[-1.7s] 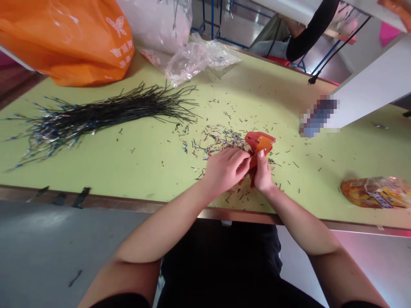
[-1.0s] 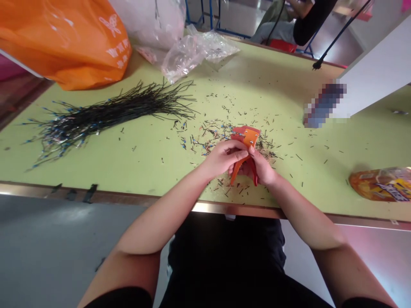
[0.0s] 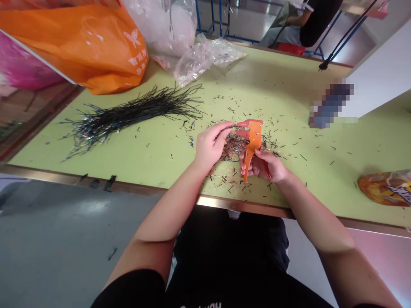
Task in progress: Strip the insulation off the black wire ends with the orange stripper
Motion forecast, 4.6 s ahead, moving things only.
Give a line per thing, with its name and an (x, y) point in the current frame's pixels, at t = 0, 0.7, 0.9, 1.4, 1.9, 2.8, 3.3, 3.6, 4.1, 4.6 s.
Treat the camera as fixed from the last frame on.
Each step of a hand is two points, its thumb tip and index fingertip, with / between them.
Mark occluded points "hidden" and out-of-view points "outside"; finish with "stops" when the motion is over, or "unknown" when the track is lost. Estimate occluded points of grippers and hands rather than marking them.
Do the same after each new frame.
orange wire stripper: (252, 142) (252, 142) (251, 142) (250, 142) (253, 143) (249, 146) (250, 146) (250, 146) (247, 146) (243, 143)
short black wire piece: (238, 127) (237, 130) (237, 131) (235, 131) (237, 130) (232, 134) stops
left hand: (228, 130)/(231, 125) (229, 133)/(230, 130) (228, 133)/(230, 131) (223, 135)/(231, 137) (224, 138)/(233, 136) (225, 134)/(228, 135) stops
right hand: (255, 151)/(246, 160) (249, 150)/(245, 161) (247, 148)/(246, 163) (247, 154)/(243, 167) (262, 144)/(239, 157) (254, 151)/(239, 163) (252, 149)/(241, 164) (252, 150)/(241, 164) (258, 144)/(233, 159) (248, 147)/(234, 155)

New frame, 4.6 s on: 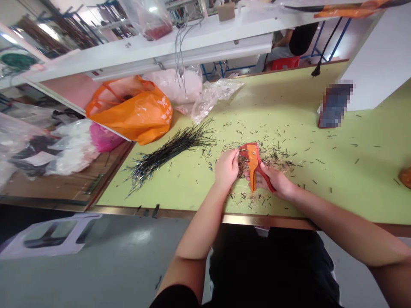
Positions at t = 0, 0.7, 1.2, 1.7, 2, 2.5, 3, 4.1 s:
orange wire stripper: (253, 159) (259, 162) (261, 162) (267, 162) (291, 140) (264, 155) (262, 159) (266, 158)
short black wire piece: (241, 151) (241, 151) (243, 153) (241, 156) (246, 158) (253, 161) (254, 161) (257, 162)
left hand: (237, 153)/(240, 153) (236, 154)/(239, 153) (239, 154)/(241, 157) (229, 152)/(232, 154) (223, 148)/(227, 151) (248, 162)/(251, 165) (248, 163)/(252, 165) (251, 167)/(255, 170)
right hand: (258, 162)/(248, 171) (257, 171)/(253, 174) (257, 169)/(260, 179) (282, 168)/(267, 179) (292, 146)/(278, 151) (271, 164)/(254, 168) (270, 166)/(249, 169) (266, 165)/(262, 181)

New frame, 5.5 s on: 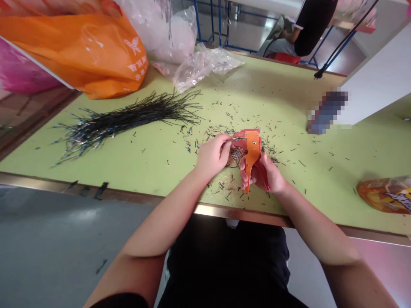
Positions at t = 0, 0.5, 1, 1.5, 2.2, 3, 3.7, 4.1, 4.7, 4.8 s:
orange wire stripper: (253, 151) (253, 151) (251, 153) (251, 153) (252, 153) (252, 152) (294, 139) (261, 149) stops
short black wire piece: (236, 139) (235, 139) (235, 138) (237, 140) (238, 140) (238, 139) (241, 142) (242, 144) (250, 152) (251, 153)
left hand: (228, 142)/(231, 140) (227, 142)/(230, 141) (225, 141)/(230, 141) (227, 140)/(232, 143) (228, 141)/(233, 143) (227, 142)/(233, 142) (211, 125)/(212, 126) (236, 146)/(238, 146) (245, 155)/(247, 156) (246, 155)/(247, 157)
right hand: (264, 152)/(243, 169) (253, 156)/(249, 172) (247, 165)/(237, 169) (242, 167)/(237, 165) (246, 159)/(242, 170) (243, 156)/(248, 172) (288, 143)/(276, 149) (261, 156)/(243, 162) (261, 153)/(243, 162) (262, 154)/(245, 167)

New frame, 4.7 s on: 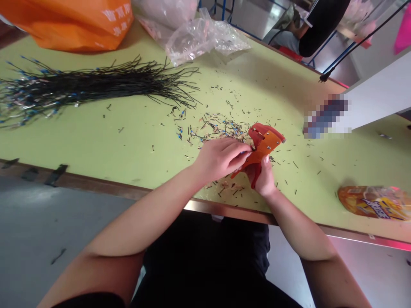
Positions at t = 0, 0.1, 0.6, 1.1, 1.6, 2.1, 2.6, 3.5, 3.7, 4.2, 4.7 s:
orange wire stripper: (263, 149) (264, 149) (265, 148) (263, 147) (253, 151) (254, 150) (258, 151) (254, 153) (253, 153) (253, 152) (318, 144)
short black wire piece: (252, 150) (253, 151) (254, 153) (244, 135) (242, 133) (237, 130) (240, 131) (240, 136) (239, 136) (239, 135) hidden
left hand: (247, 152)/(248, 153) (248, 152)/(248, 154) (249, 154)/(251, 155) (239, 137)/(240, 138) (234, 133)/(237, 134) (230, 131)/(232, 132) (230, 132)/(233, 131) (229, 136)/(232, 133) stops
right hand: (264, 152)/(242, 158) (265, 153)/(243, 163) (265, 154)/(248, 173) (272, 146)/(244, 162) (259, 149)/(237, 164) (256, 152)/(240, 165) (259, 155)/(241, 167) (253, 156)/(242, 171) (249, 156)/(243, 173) (248, 154)/(245, 171) (307, 147)/(285, 154)

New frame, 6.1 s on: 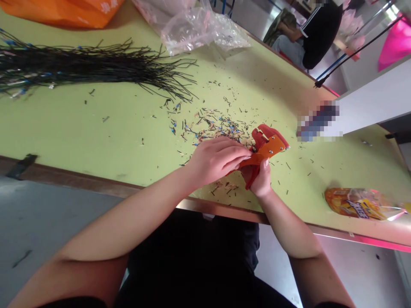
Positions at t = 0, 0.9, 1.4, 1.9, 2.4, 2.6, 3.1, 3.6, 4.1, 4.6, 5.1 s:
orange wire stripper: (265, 150) (263, 149) (265, 148) (261, 140) (300, 124) (301, 124) (266, 148) (253, 156) (253, 157) (251, 160) (249, 159)
short black wire piece: (253, 152) (252, 157) (252, 153) (234, 135) (236, 142) (237, 142) (233, 134) (235, 137) (235, 137) (238, 142) (238, 140)
left hand: (245, 155)/(249, 158) (246, 155)/(248, 159) (245, 152)/(247, 155) (231, 136)/(233, 135) (234, 144)/(233, 144) (233, 143)/(233, 143) (231, 134)/(227, 132) (230, 133)/(228, 134) (228, 135)/(227, 135) (233, 139)/(232, 140) (233, 137)/(229, 147)
right hand: (264, 157)/(241, 157) (261, 155)/(244, 173) (269, 154)/(245, 169) (254, 148)/(248, 150) (299, 135)/(303, 129) (298, 136)/(300, 129) (264, 151)/(245, 154) (255, 157)/(242, 168) (247, 155)/(242, 174) (245, 157)/(239, 177) (247, 159)/(236, 176)

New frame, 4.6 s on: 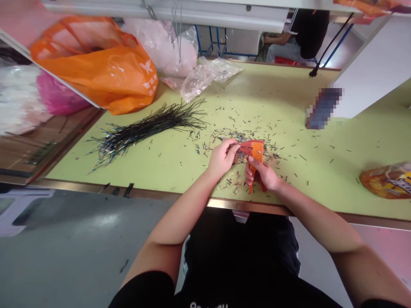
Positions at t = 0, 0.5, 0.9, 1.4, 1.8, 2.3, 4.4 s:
orange wire stripper: (256, 157) (254, 157) (251, 156) (298, 137) (294, 136) (283, 137) (278, 140)
left hand: (238, 145)/(239, 146) (237, 144)/(237, 152) (233, 139)/(234, 146) (220, 133)/(222, 139) (205, 129)/(206, 125) (159, 133)/(161, 131) (89, 41)/(95, 35)
right hand: (249, 156)/(251, 174) (251, 157)/(248, 173) (252, 160)/(243, 167) (284, 140)/(285, 135) (283, 138)/(285, 136) (273, 140)/(274, 138) (268, 143)/(268, 140)

